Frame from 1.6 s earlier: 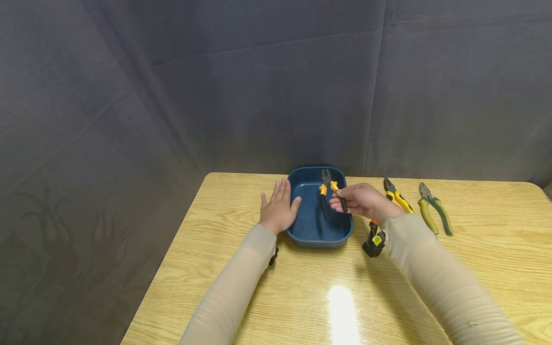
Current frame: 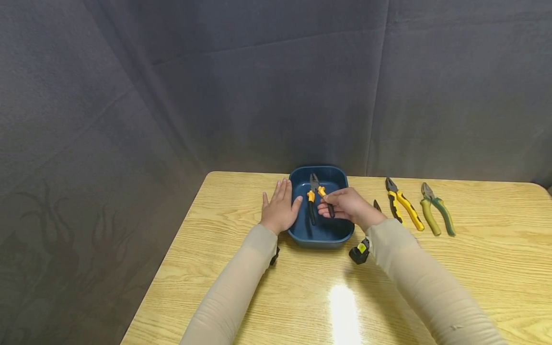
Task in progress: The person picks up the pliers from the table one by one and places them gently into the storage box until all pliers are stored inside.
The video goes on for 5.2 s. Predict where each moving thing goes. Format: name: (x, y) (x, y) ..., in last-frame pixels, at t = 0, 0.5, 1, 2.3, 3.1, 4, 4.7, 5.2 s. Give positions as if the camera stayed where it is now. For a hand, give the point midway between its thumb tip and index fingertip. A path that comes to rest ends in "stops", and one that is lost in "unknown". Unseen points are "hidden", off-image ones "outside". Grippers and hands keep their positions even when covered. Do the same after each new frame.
black pliers with yellow-orange collars: (317, 195) (313, 196) (309, 201) (308, 208) (307, 209) stops
right hand: (321, 198) (317, 199) (313, 203) (311, 209) (311, 211) stops

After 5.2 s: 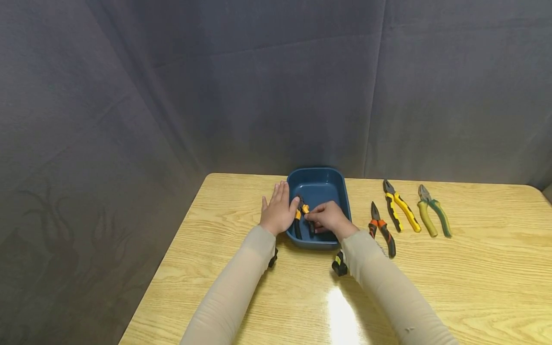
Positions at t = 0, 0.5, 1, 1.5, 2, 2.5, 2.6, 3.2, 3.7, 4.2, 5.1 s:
right hand: (305, 215) (306, 215) (306, 216) (307, 216) (308, 217) (308, 217) (308, 217) (308, 216) (310, 211) (312, 207) (314, 198)

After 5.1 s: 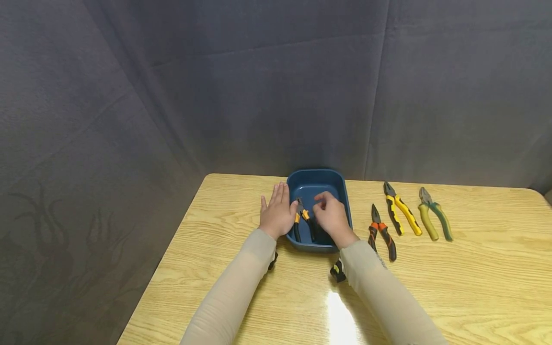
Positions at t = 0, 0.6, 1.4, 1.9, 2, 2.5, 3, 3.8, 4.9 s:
right hand: (314, 200) (319, 191) (332, 193) (341, 196) (343, 196) (354, 200) (366, 204) (378, 209) (385, 223)

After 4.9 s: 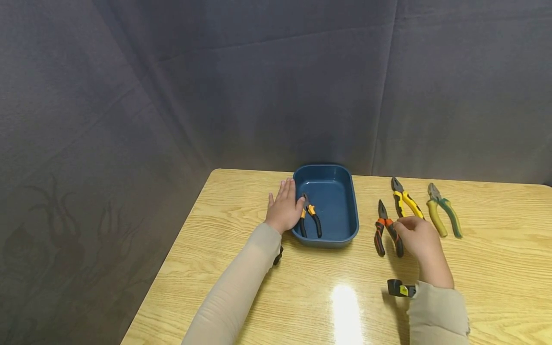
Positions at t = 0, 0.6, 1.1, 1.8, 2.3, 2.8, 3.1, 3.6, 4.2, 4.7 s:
right hand: (392, 219) (391, 221) (388, 224) (387, 229) (388, 230) (388, 230) (387, 230) (387, 231) (386, 229) (380, 232)

